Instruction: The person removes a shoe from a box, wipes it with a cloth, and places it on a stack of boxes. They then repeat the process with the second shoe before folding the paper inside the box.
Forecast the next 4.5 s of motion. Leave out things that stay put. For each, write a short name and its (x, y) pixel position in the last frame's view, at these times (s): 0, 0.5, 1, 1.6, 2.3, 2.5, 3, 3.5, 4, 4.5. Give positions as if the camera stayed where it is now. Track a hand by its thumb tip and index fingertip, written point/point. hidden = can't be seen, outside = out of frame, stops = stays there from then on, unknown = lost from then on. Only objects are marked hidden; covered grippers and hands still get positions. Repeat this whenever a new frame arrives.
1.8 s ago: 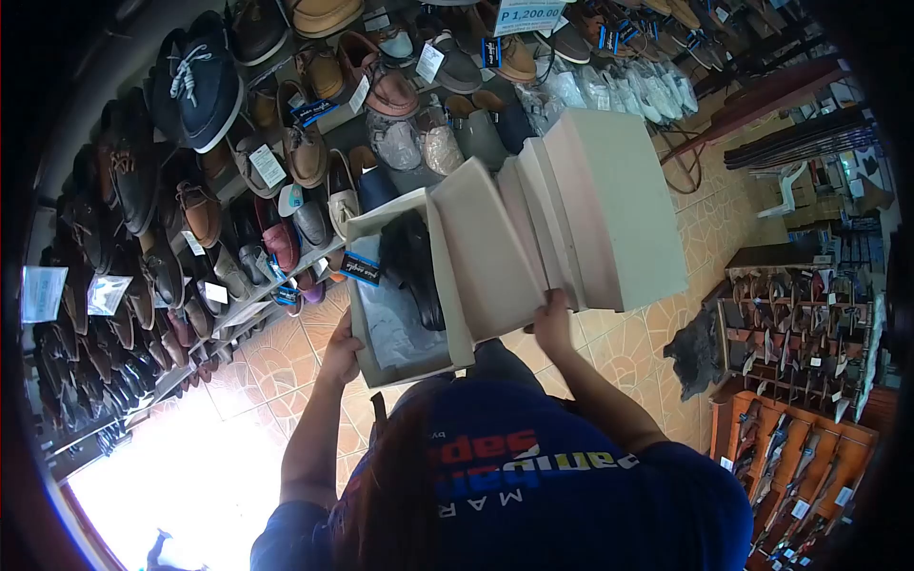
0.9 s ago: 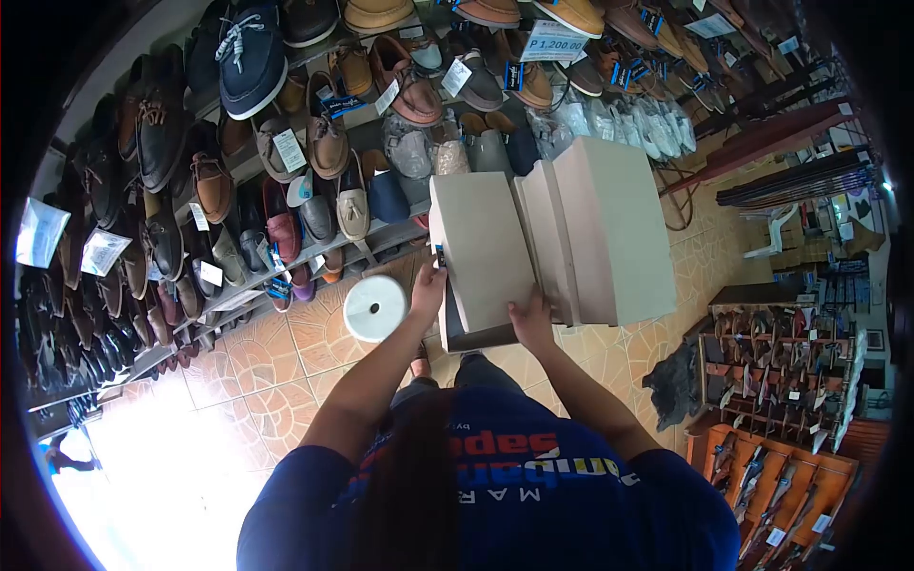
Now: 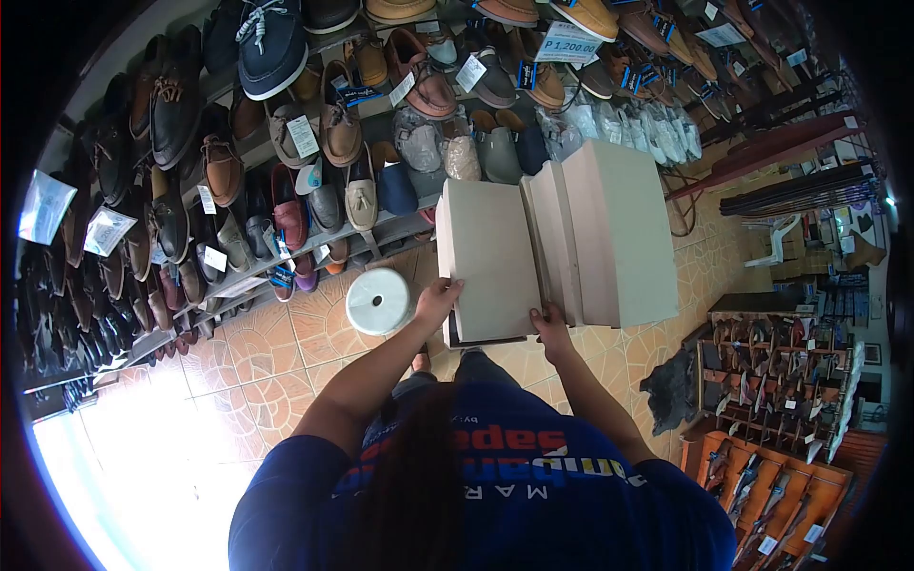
beige cardboard shoebox: (454, 325) (459, 332) (458, 330) (481, 281) (479, 279) (480, 278) (482, 277) (564, 238) (637, 246) (636, 228)
beige shoebox lid: (490, 260) (488, 262) (489, 260) (482, 272) (479, 270) (480, 271) (480, 271) (556, 223) (667, 228) (677, 225)
left hand: (460, 283)/(452, 284) (459, 286)/(448, 293) (457, 285)/(446, 293) (460, 310)/(448, 309) (456, 331)/(448, 331) (454, 333)/(441, 322) (453, 298)/(449, 297) (505, 286)/(503, 261) (660, 261)/(610, 273) (456, 291)/(438, 292)
right hand: (531, 309)/(540, 301) (531, 311)/(539, 303) (529, 308)/(535, 304) (522, 320)/(523, 320) (517, 322)/(520, 322) (517, 324)/(520, 324) (522, 326)/(512, 322) (630, 338)/(619, 301) (719, 304)/(701, 291) (627, 341)/(609, 341)

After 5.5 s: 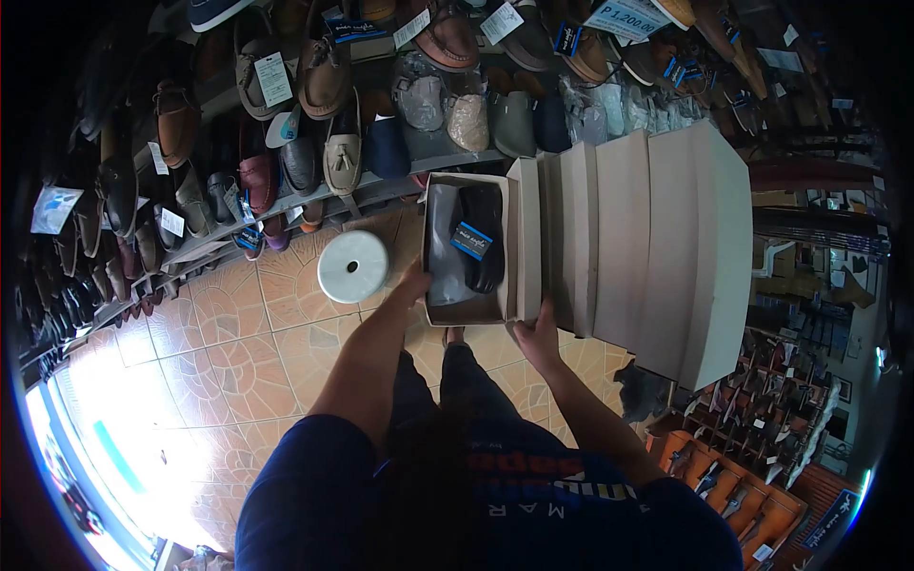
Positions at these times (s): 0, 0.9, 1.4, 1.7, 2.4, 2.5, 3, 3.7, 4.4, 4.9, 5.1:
beige cardboard shoebox: (466, 250) (452, 262) (468, 263) (479, 287) stops
black leather strap shoe with tag: (478, 238) (478, 238) (492, 249) (491, 253) (522, 246) (528, 246) (548, 311) (691, 384) (663, 280) (647, 289) (626, 281)
small dark blue wiping cloth: hidden hidden hidden hidden hidden hidden hidden hidden (631, 242) (631, 230) (619, 228)
white tissue paper: (446, 250) (431, 261) (479, 305) stops
left hand: (428, 279)/(426, 254) (405, 306)/(408, 278) (466, 261)/(466, 229) (490, 236)/(473, 237) (499, 279)/(501, 273) (504, 285)/(509, 273) (481, 284)/(475, 290) (442, 271)/(591, 283) (578, 306)/(606, 280) (627, 361)/(591, 296) (628, 354)/(561, 304)
right hand: (520, 320)/(538, 291) (501, 313)/(513, 301) (492, 313)/(500, 296) (479, 303)/(505, 283) (514, 309)/(554, 279) (520, 312)/(559, 280) (574, 350)/(608, 312) (839, 403)/(845, 356) (644, 271)/(641, 267) (619, 233)/(630, 230) (611, 231)/(611, 228)

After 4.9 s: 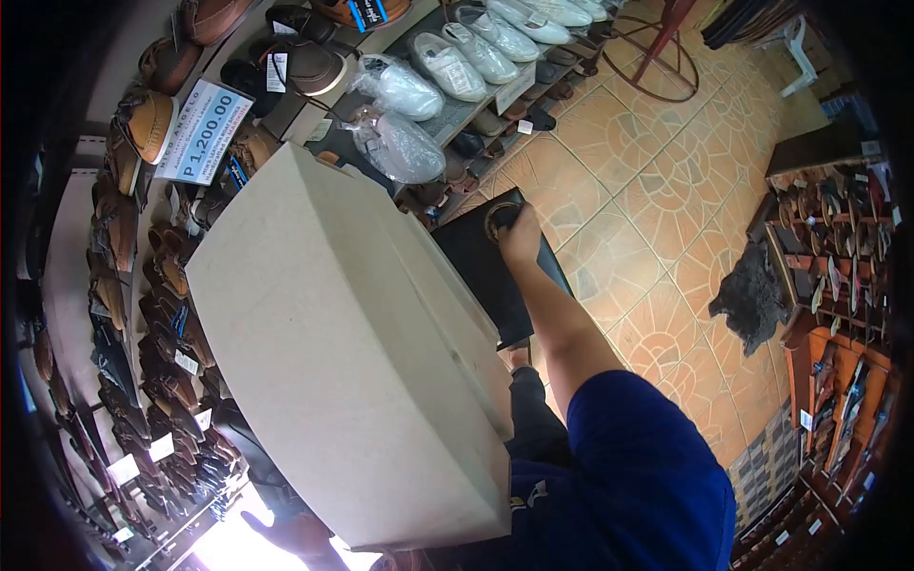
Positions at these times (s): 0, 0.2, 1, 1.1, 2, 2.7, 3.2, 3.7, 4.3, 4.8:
black leather strap shoe with tag: (264, 464) (256, 461) (244, 488) (240, 489) (225, 539) (227, 509) (214, 534) (201, 540) (209, 526) (202, 527)
small dark blue wiping cloth: (503, 220) (502, 219) (515, 234) (520, 231) outside outside outside (196, 570) stops
left hand: (243, 514)/(259, 468) (236, 512)/(251, 474) (226, 559)/(220, 517) (223, 567)/(218, 519) outside/(233, 548) outside/(242, 533) outside/(211, 536) (200, 567)/(196, 547) (208, 564)/(200, 527) (196, 549)/(191, 538)
right hand: (507, 224)/(520, 210) (509, 222)/(508, 216) (541, 218)/(530, 212) (572, 219)/(549, 202) outside outside (210, 565)/(202, 568) (201, 555)/(192, 555) (203, 551)/(192, 553) (210, 551)/(195, 554)

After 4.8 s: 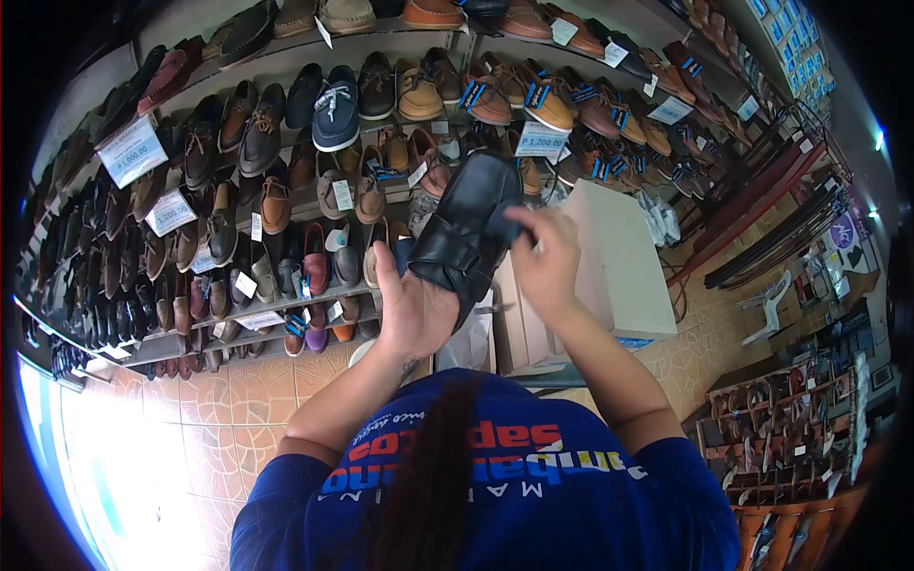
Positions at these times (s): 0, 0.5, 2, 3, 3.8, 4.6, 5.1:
black leather strap shoe with tag: (466, 236) (474, 225) (439, 205) (479, 215) (390, 261) (435, 254) (450, 274)
small dark blue wiping cloth: (504, 223) (440, 270) (448, 300) (480, 230) (449, 227) (405, 277) (466, 205)
left hand: (370, 239)/(464, 220) (385, 257)/(471, 239) (349, 239)/(439, 214) (372, 254)/(450, 225) (472, 324)/(455, 260) (484, 331)/(480, 303) (479, 349)/(448, 328)
right hand: (519, 242)/(506, 223) (461, 295)/(445, 282) (466, 315)/(451, 307) (510, 245)/(493, 232) (467, 236)/(444, 231) (443, 262)/(424, 264) (478, 196)/(465, 182)

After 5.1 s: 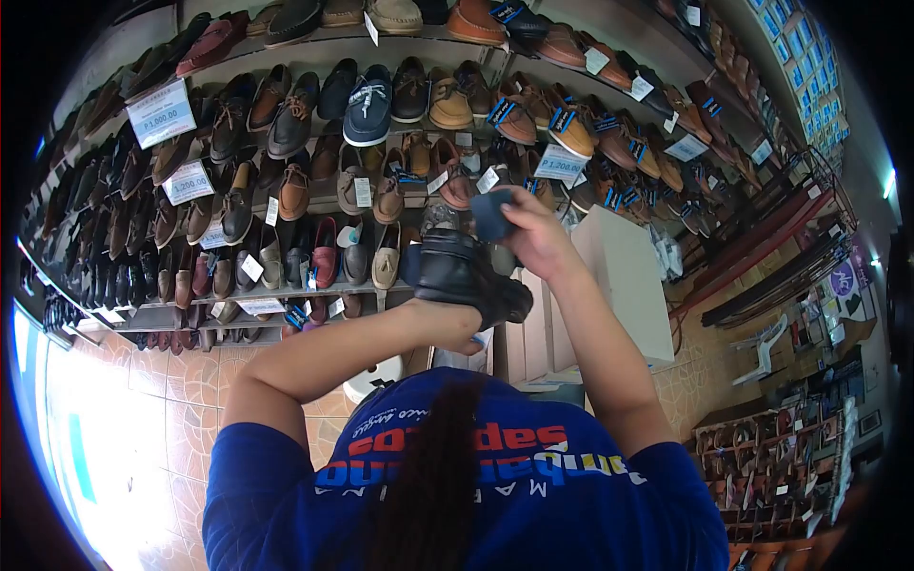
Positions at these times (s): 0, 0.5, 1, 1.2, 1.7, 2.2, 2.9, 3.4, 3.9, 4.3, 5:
black leather strap shoe with tag: (468, 278) (434, 247) (411, 273) (412, 270) (457, 294) (452, 270) (453, 263) (452, 267) (444, 276) (434, 283) (465, 317)
small dark blue wiping cloth: (493, 214) (481, 221) (456, 232) (463, 231) (451, 236) (471, 265) (494, 253) (479, 220) (478, 292) (452, 307) (434, 342)
left hand: (488, 354)/(459, 331) (405, 313)/(409, 303) (400, 278)/(394, 238) (406, 283)/(396, 245) (454, 319)/(464, 281) (450, 312)/(459, 288) (445, 305)/(457, 272) (447, 310)/(455, 287) (417, 320)/(429, 313) (407, 332)/(426, 326) (410, 335)/(427, 338)
right hand: (505, 207)/(494, 192) (495, 215)/(478, 202) (474, 225)/(459, 215) (475, 229)/(470, 209) (472, 244)/(462, 231) (485, 267)/(470, 256) (497, 250)/(495, 237) (496, 230)/(490, 215) (492, 280)/(475, 285) (465, 296)/(450, 309) (443, 317)/(432, 333)

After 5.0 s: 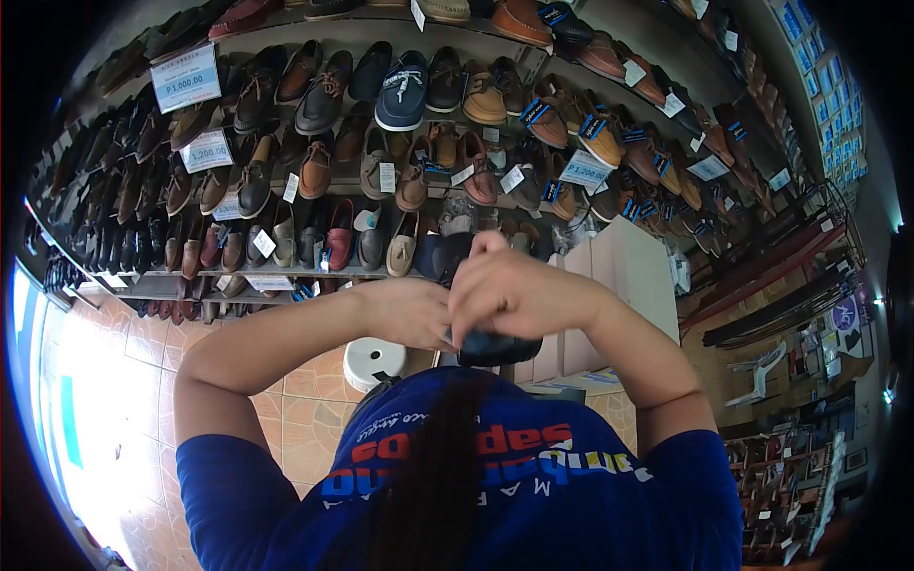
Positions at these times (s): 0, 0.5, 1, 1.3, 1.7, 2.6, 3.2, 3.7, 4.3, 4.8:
black leather strap shoe with tag: (486, 314) (480, 298) (488, 237) (477, 206) (639, 232) (644, 250) stops
small dark blue wiping cloth: (468, 340) (484, 256) (516, 257) (520, 277) (647, 343) (631, 369) (584, 340) (591, 338) (642, 446) (565, 442)
left hand: (435, 329)/(451, 333) (429, 326)/(446, 326) (469, 285)/(486, 265) (481, 239)/(488, 197) (623, 153)/(623, 183) (667, 215)/(649, 217) (520, 268)/(500, 271) (535, 302)/(521, 302) (474, 350)/(469, 346) (494, 335)/(489, 329)
right hand: (480, 315)/(468, 330) (498, 263)/(482, 254) (527, 269)/(520, 257) (531, 286)/(525, 274) (647, 353)/(656, 335) (636, 369)/(632, 370) (584, 346)/(582, 345) (593, 340)/(597, 338) (648, 448)/(642, 440) (578, 441)/(568, 439)

